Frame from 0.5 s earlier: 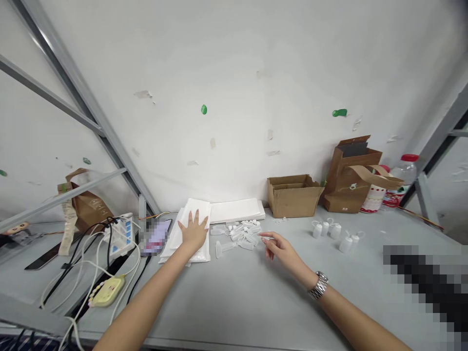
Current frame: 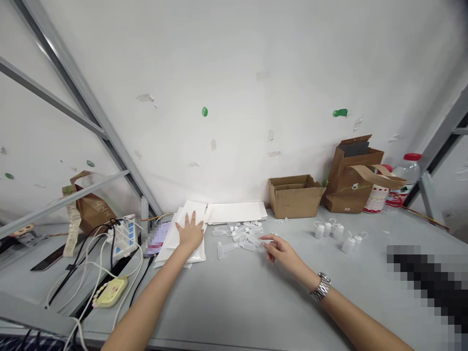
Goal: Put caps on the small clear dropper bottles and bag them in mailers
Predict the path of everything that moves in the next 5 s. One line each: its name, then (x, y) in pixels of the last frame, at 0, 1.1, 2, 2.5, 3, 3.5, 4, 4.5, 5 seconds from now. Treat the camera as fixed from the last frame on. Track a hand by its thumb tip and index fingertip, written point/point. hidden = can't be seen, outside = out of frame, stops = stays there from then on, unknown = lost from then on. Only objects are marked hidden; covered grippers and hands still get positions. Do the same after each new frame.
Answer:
white padded mailer: (189, 228) (192, 223) (192, 223) (192, 223) (194, 224) (204, 224) (207, 226) stops
bunch of small capped dropper bottles: (322, 230) hidden (315, 230) (301, 231) (298, 234) (294, 236) (293, 237) (292, 237) (296, 234)
left hand: (202, 229)/(203, 222) (236, 224)/(237, 218) (227, 214)/(216, 222) (222, 214)/(212, 216) (213, 208)/(206, 208) (199, 215)/(185, 217) (195, 217)/(175, 224) (217, 211)/(214, 205) (241, 215)/(244, 209)
right hand: (263, 242)/(259, 239) (314, 216)/(314, 215) (315, 213)/(317, 222) (303, 213)/(305, 224) (297, 216)/(300, 226) (294, 218)/(297, 229) (292, 220)/(296, 230) (291, 220)/(295, 230) (296, 217)/(298, 227)

